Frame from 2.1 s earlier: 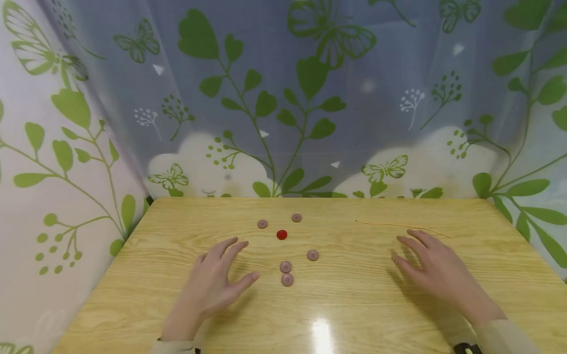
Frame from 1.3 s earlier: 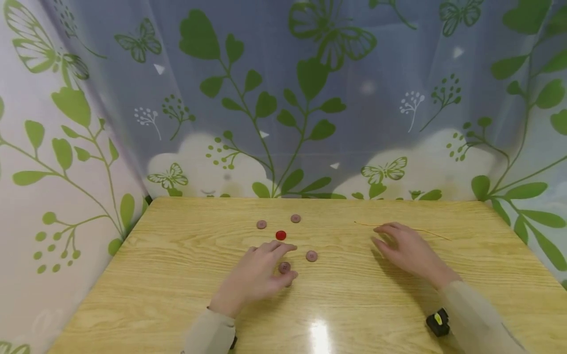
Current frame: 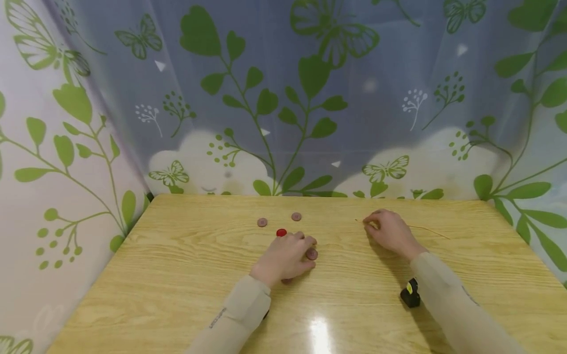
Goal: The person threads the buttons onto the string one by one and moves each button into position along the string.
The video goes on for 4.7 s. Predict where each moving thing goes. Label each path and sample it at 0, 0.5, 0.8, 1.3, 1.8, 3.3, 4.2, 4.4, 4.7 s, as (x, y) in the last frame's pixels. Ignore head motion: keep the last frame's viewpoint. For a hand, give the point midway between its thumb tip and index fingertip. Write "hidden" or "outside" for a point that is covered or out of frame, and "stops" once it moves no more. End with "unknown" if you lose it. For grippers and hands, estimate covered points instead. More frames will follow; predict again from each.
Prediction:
thin yellow string: (409, 226) (410, 226) (410, 227) (413, 229) (413, 233) (349, 242) (335, 247) (334, 248) (331, 249)
mauve round button: (312, 254) (313, 253) (313, 253) (314, 254) (313, 254) (314, 246) (319, 246) (321, 246) (323, 248)
left hand: (313, 250) (311, 252) (311, 252) (311, 248) (309, 248) (313, 244) (319, 244) (322, 244) (324, 247)
right hand: (360, 222) (361, 224) (361, 226) (362, 227) (359, 232) (349, 241) (337, 249) stops

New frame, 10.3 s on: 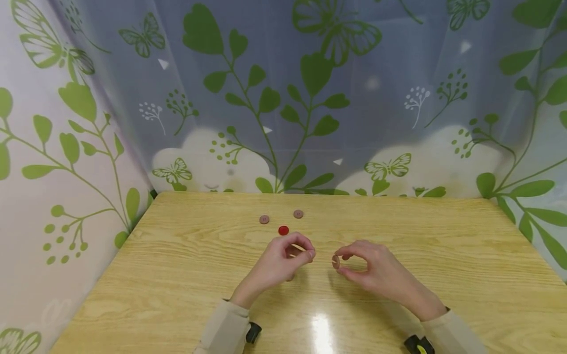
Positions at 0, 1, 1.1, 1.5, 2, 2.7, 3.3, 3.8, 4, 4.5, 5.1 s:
thin yellow string: (342, 264) (347, 266) (347, 266) (351, 270) (354, 271) (349, 269) (349, 268) stops
mauve round button: (336, 262) (341, 263) (341, 264) (343, 267) (347, 269) (355, 271) (361, 271) (368, 271) (373, 270) (378, 269) (372, 270)
right hand: (335, 259) (339, 262) (340, 262) (341, 265) (345, 267) (353, 269) (355, 269) (364, 268) (367, 267) (373, 267) (378, 265)

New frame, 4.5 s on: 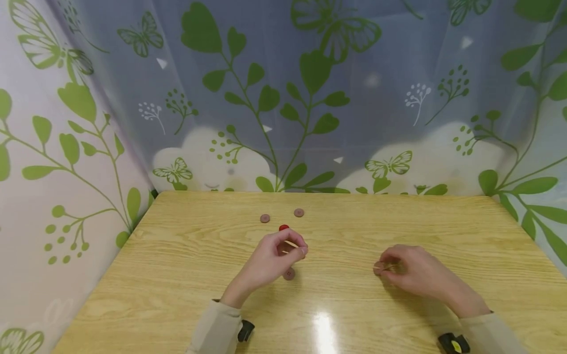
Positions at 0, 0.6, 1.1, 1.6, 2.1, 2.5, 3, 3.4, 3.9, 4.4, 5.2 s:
thin yellow string: (353, 264) (352, 263) (352, 264) (348, 266) (341, 263) (323, 256) (322, 255) (325, 256) (326, 256) (327, 255) (347, 256)
left hand: (305, 246) (304, 247) (306, 248) (311, 251) (311, 247) (313, 246) (316, 246) (316, 248) (317, 249) (316, 250) (295, 257)
right hand: (373, 266) (378, 264) (366, 258) (348, 259) (333, 257) (325, 253) (324, 253) (327, 253) stops

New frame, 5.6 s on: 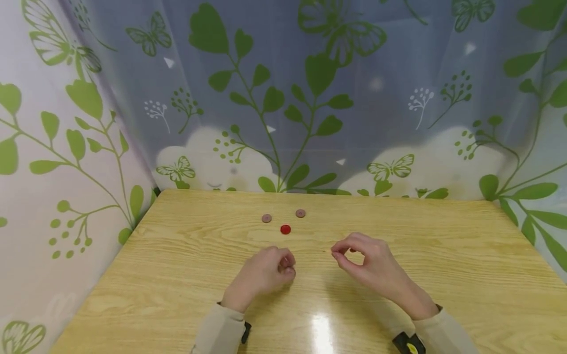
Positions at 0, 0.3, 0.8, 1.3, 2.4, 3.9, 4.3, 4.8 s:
thin yellow string: (348, 256) (348, 256) (349, 257) (350, 257) (329, 253) (324, 257) stops
mauve round button: (290, 273) (290, 273) (290, 274) (290, 273) (309, 251) (318, 254) (320, 257) (322, 257)
left hand: (292, 266) (292, 267) (291, 271) (289, 271) (310, 249) (317, 250) (318, 253) (319, 255)

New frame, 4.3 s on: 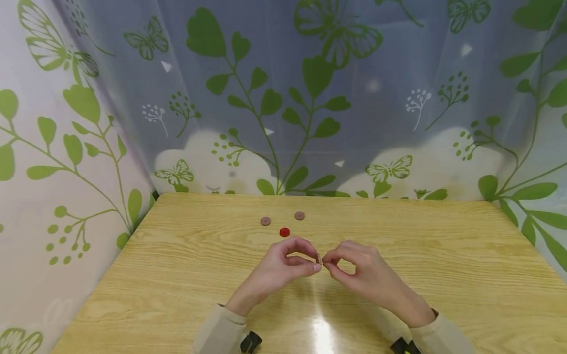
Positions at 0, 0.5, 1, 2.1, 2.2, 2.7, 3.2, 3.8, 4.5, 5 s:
thin yellow string: (322, 261) (325, 261) (325, 260) (328, 265) (329, 266) (330, 268) (330, 269) (333, 271) (326, 270) (328, 271)
mauve round button: (318, 260) (321, 260) (319, 259) (322, 264) (322, 265) (324, 265) (325, 267) (328, 268) (332, 272) (337, 274)
right hand: (324, 261) (324, 261) (323, 258) (320, 261) (320, 261) (321, 263) (322, 264) (325, 265) (329, 268) (334, 270)

